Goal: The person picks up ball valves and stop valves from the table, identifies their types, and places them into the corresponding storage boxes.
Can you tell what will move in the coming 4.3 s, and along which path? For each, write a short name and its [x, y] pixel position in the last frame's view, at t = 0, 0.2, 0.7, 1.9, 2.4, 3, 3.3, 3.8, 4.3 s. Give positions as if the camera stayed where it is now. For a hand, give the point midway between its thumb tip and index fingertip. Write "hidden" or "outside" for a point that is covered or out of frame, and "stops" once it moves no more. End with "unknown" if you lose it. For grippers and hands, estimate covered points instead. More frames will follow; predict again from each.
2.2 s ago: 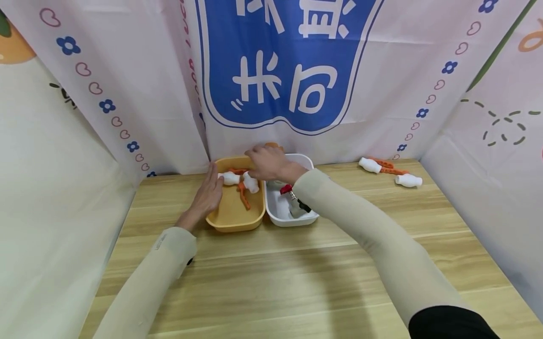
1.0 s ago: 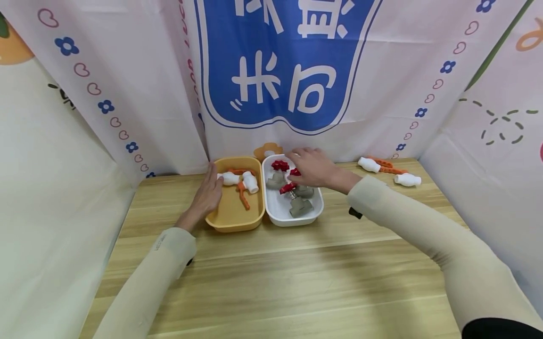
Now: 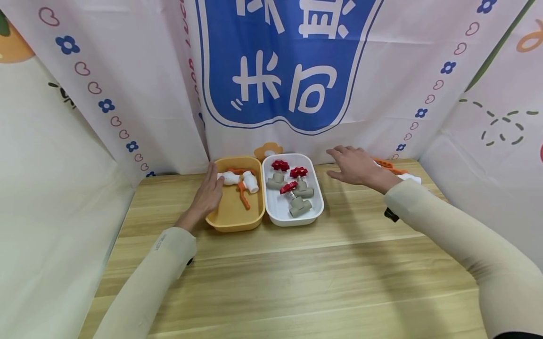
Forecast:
white ball valve with orange handle: [379, 164] hidden hidden [367, 164] [366, 164] [366, 165] [365, 164] [366, 167] [366, 170]
right hand: [320, 162] [328, 161] [342, 161] [354, 163] [354, 164] [353, 166] [352, 166] [354, 169] [353, 172]

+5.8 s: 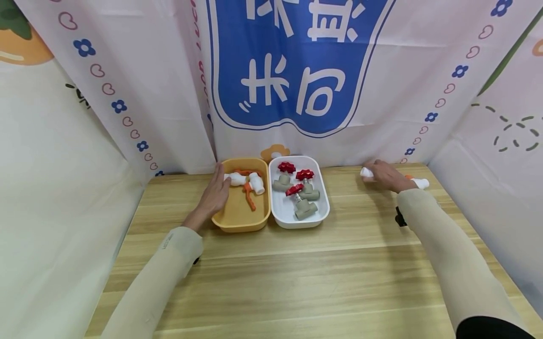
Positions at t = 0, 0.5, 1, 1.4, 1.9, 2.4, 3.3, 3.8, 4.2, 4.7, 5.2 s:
white ball valve with orange handle: [368, 172] [366, 171] [362, 168] [355, 167] [345, 167] [332, 169] [308, 171] [293, 174] [279, 178] [266, 183] [254, 189]
right hand: [353, 174] [353, 173] [348, 170] [342, 169] [331, 170] [318, 172] [296, 175] [278, 176] [266, 179] [250, 185] [240, 192]

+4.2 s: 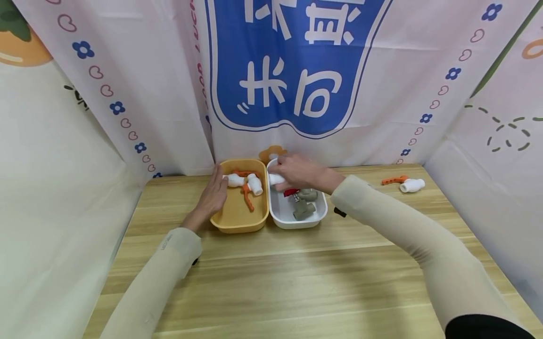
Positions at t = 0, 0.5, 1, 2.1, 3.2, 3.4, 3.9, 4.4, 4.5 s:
white ball valve with orange handle: [277, 179] [264, 184] [252, 190] [241, 208] [234, 219] stops
right hand: [264, 180] [248, 186] [239, 192] [231, 211] [232, 211] [235, 205] [250, 194] [272, 187] [277, 186]

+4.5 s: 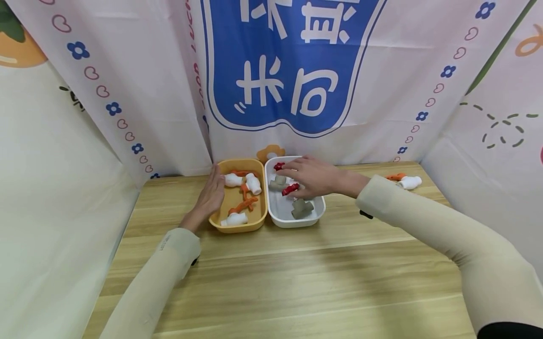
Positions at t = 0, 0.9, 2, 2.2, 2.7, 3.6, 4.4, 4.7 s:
right hand: [275, 186] [320, 177] [366, 171] [373, 172] [384, 176] [389, 182] stops

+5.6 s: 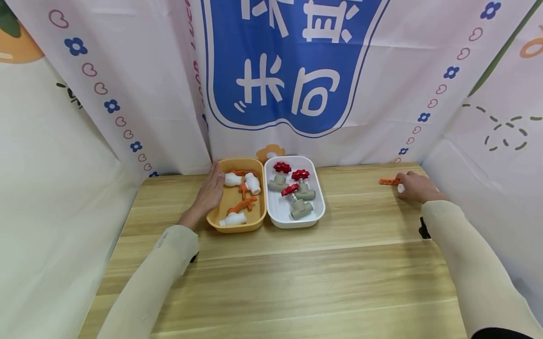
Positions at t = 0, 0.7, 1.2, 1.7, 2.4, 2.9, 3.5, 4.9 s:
white ball valve with orange handle: [401, 186] [399, 184] [398, 180] [393, 178] [383, 174] [376, 171] [361, 169] [310, 168]
right hand: [390, 187] [391, 187] [387, 181] [381, 179] [370, 175] [363, 170] [349, 169] [298, 170]

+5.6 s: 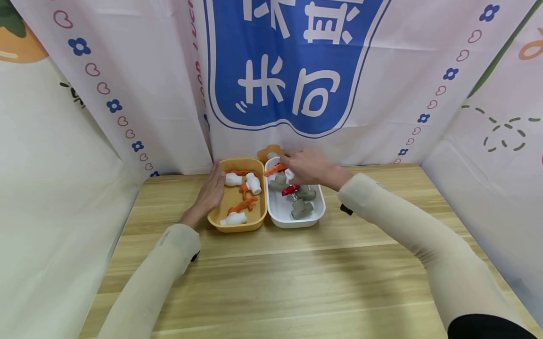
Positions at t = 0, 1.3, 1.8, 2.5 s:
white ball valve with orange handle: [289, 173] [255, 187] [248, 193] [240, 196]
right hand: [277, 174] [245, 187] [236, 193] [232, 196]

